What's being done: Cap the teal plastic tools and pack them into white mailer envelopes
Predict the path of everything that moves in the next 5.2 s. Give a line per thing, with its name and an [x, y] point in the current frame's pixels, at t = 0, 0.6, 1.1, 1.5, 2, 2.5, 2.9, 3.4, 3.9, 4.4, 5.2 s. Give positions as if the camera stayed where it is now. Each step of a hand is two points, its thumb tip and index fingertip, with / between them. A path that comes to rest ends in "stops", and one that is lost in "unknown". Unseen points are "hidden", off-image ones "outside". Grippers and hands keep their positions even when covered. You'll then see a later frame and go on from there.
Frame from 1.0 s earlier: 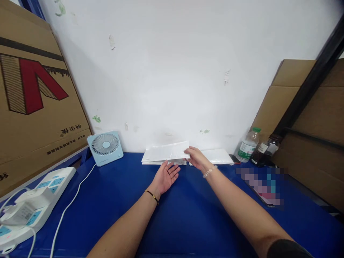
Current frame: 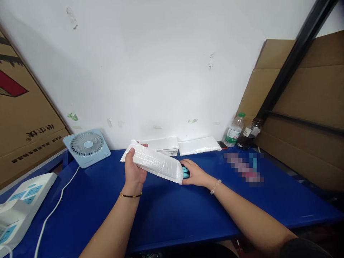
white padded mailer envelope: [155, 163] [113, 158] [114, 179] [120, 180] stops
bunch of teal plastic tools: [185, 173] [182, 173] [185, 172] [190, 174] [196, 179] stops
left hand: [134, 148]/[138, 144] [70, 154]/[87, 141] [154, 175]/[150, 157] [164, 172]/[161, 172] [174, 167]/[173, 167] [176, 173]/[173, 173] [172, 168]/[171, 169] [174, 175]/[171, 176] [170, 165]/[169, 163] [180, 172]/[178, 173] [184, 171]/[183, 169]
right hand: [184, 185]/[179, 163] [183, 175]/[183, 171] [193, 164]/[190, 162] [193, 176]/[186, 169] [190, 164]/[189, 167] [189, 173]/[190, 173] [192, 169]/[195, 169] [189, 170]/[190, 171] [197, 164]/[197, 166] [192, 173]/[195, 172] [199, 174]/[200, 175]

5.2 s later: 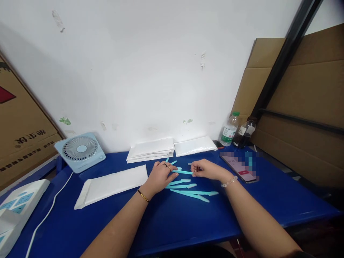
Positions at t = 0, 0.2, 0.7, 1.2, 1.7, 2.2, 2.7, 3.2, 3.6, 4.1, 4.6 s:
left hand: [178, 173]/[178, 171] [169, 165]/[169, 169] [166, 167]/[166, 170] [176, 179]/[174, 180] [171, 174]/[168, 171] [168, 170]/[168, 171] [172, 172]/[172, 170] [174, 173]/[171, 177] [168, 171]/[168, 167] [178, 183]/[177, 186] [170, 178]/[170, 182]
right hand: [193, 175]/[194, 176] [193, 171]/[193, 169] [193, 168]/[192, 165] [183, 178]/[184, 177] [191, 183]/[191, 177] [190, 170]/[192, 170] [208, 191]/[206, 188] [192, 174]/[190, 174] [197, 189]/[199, 184] [189, 184]/[189, 183] [191, 176]/[189, 178]

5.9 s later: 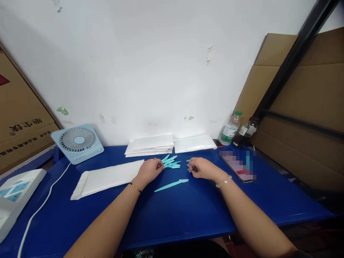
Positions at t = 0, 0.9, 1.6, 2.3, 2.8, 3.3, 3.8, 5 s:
left hand: [163, 167]/[162, 169] [163, 161]/[162, 165] [169, 174]/[166, 177] [163, 171]/[164, 176] [166, 172]/[165, 176] [170, 170]/[171, 173] [167, 164]/[165, 167] [168, 169]/[171, 169]
right hand: [195, 173]/[193, 173] [190, 162]/[191, 162] [188, 171]/[188, 170] [188, 167]/[187, 169] [187, 169]/[185, 170] [186, 171]/[183, 172] [208, 178]/[204, 175] [187, 167]/[186, 169]

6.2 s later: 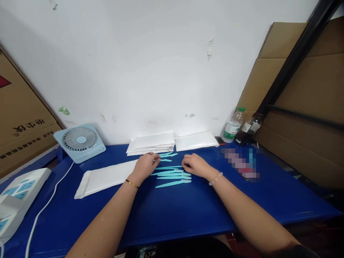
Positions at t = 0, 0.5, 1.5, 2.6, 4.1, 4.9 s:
left hand: [159, 160]/[160, 160] [167, 169]/[167, 170] [166, 170]/[164, 169] [165, 171]/[166, 174] [164, 168]/[163, 169] [167, 167]/[166, 167]
right hand: [184, 166]/[183, 168] [197, 161]/[196, 160] [190, 167]/[189, 169] [186, 169]/[186, 169] [190, 167]/[190, 170] [186, 164]/[184, 165]

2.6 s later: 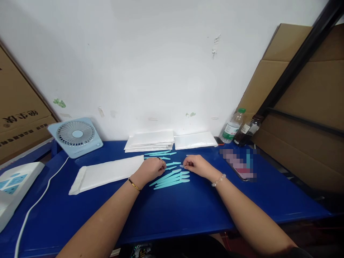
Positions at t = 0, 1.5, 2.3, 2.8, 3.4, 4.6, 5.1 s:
left hand: [164, 169]/[164, 172] [163, 165]/[162, 167] [165, 165]/[165, 165] [158, 162]/[158, 163] [165, 163]/[164, 165] [164, 161]/[165, 166] [157, 158]/[160, 153]
right hand: [185, 167]/[185, 168] [189, 166]/[189, 169] [185, 163]/[183, 164] [191, 160]/[190, 162] [184, 162]/[183, 164] [186, 162]/[184, 164] [194, 156]/[191, 155]

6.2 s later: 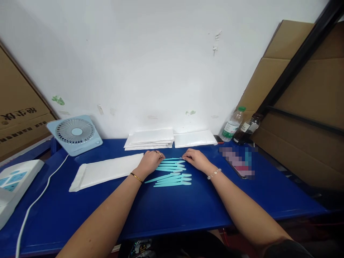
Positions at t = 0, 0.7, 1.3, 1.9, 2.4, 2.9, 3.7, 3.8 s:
white padded mailer envelope: [107, 171] [107, 171] [107, 171] [107, 171] [107, 171] [112, 171] [157, 179] [156, 175]
bunch of teal plastic tools: [171, 173] [172, 172] [172, 173] [179, 164] [175, 167] [179, 165] [189, 155] [190, 154]
left hand: [161, 158]/[164, 161] [164, 159]/[167, 162] [167, 178]/[168, 173] [170, 171]/[172, 167] [170, 171]/[174, 155] [133, 162]/[129, 150] [161, 192]/[173, 167] [166, 185]/[173, 164]
right hand: [184, 157]/[182, 159] [182, 159]/[180, 160] [178, 177]/[176, 173] [188, 150]/[181, 142] [179, 169]/[173, 159] [185, 166]/[186, 166] [194, 158]/[196, 159] [194, 158]/[196, 158]

